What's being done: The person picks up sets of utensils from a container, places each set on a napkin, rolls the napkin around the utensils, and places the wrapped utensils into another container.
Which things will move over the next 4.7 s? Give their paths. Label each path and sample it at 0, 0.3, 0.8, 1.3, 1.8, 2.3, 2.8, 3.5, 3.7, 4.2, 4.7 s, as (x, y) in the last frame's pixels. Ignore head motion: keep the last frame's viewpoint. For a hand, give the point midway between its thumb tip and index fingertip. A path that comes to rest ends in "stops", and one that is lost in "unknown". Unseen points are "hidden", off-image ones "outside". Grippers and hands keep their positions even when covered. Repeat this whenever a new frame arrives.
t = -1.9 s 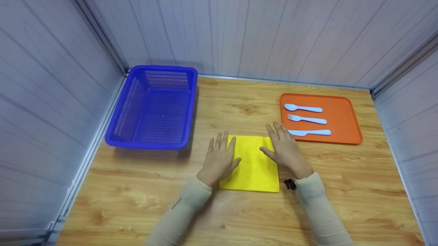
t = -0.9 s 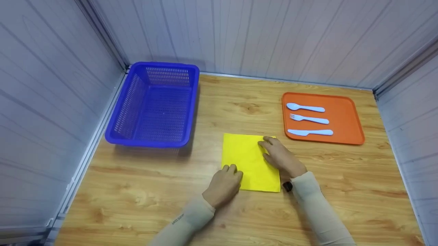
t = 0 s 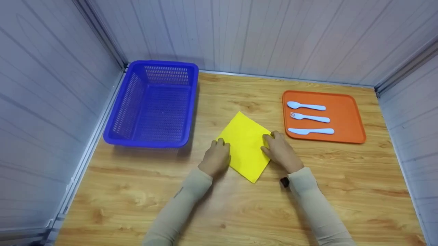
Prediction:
white plastic knife: (311, 131) (311, 131) (311, 131) (311, 131) (311, 131) (311, 131) (311, 131) (309, 127) (304, 122) (280, 113) (251, 118)
left hand: (225, 151) (226, 143) (227, 140) (227, 141) (254, 135) (286, 137) (287, 139) (283, 138) (271, 138) (234, 141) (231, 144)
right hand: (261, 142) (262, 141) (262, 141) (263, 142) (284, 132) (309, 128) (310, 130) (310, 127) (306, 124) (277, 115) (249, 120)

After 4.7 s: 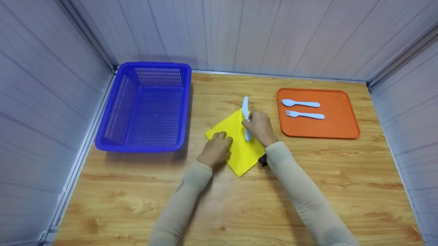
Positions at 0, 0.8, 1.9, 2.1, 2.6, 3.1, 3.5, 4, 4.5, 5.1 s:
white plastic knife: (246, 118) (238, 122) stops
white plastic fork: (305, 115) (305, 115) (305, 115) (305, 115) (305, 115) (305, 115) (305, 113) (305, 111) (288, 106) (252, 119)
left hand: (228, 145) (228, 145) (228, 145) (228, 145) (254, 136) (279, 133) (284, 135) (282, 134) (246, 136) (225, 144)
right hand: (245, 120) (237, 125) (237, 124) (237, 124) (259, 113) (296, 110) (302, 115) (303, 111) (285, 110) (249, 118)

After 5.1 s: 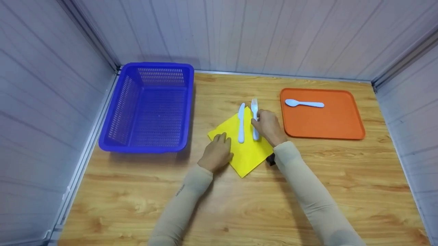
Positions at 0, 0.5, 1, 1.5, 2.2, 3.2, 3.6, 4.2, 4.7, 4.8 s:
white plastic spoon: (305, 104) (305, 104) (305, 104) (305, 104) (305, 104) (304, 103) (303, 105) (300, 103) (275, 115) (268, 117)
left hand: (228, 145) (228, 145) (228, 145) (228, 145) (234, 140) (289, 139) (289, 139) (282, 137) (236, 139) (232, 141)
right hand: (252, 118) (245, 122) (246, 121) (246, 122) (247, 118) (299, 103) (299, 103) (297, 103) (271, 111) (264, 113)

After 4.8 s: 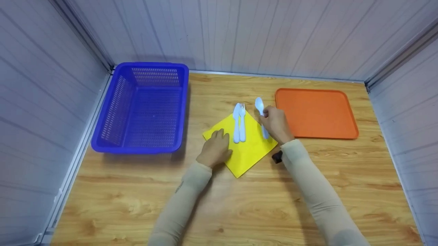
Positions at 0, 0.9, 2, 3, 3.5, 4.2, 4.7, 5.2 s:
yellow napkin: (240, 140) (240, 140) (240, 140) (239, 141) (240, 141) (240, 134) (240, 130) (240, 130)
white plastic spoon: (263, 118) (247, 123) (251, 112) stops
left hand: (227, 141) (226, 144) (227, 150) (230, 161) (230, 154) (225, 141) (218, 135) (217, 131)
right hand: (259, 113) (246, 117) (252, 134) (246, 156) (244, 161) (253, 138) (252, 130) (252, 130)

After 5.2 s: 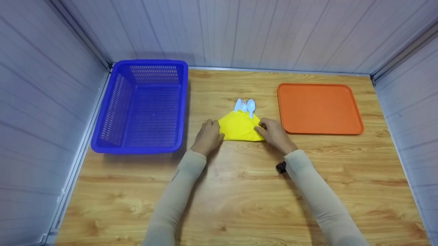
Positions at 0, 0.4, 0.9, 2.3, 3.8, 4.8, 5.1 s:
left hand: (218, 129) (226, 128) (248, 140) (247, 139) (248, 140) (239, 140) (231, 142)
right hand: (254, 127) (255, 127) (255, 127) (257, 127) (252, 127) (249, 130) (245, 132)

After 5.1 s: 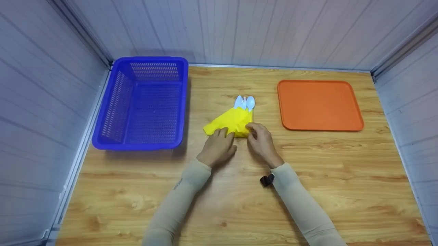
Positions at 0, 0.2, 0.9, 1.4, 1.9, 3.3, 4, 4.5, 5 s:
left hand: (231, 138) (230, 139) (240, 144) (239, 140) (216, 127) (229, 131) (236, 133) (238, 134) (242, 136)
right hand: (245, 129) (244, 129) (243, 129) (236, 128) unknown

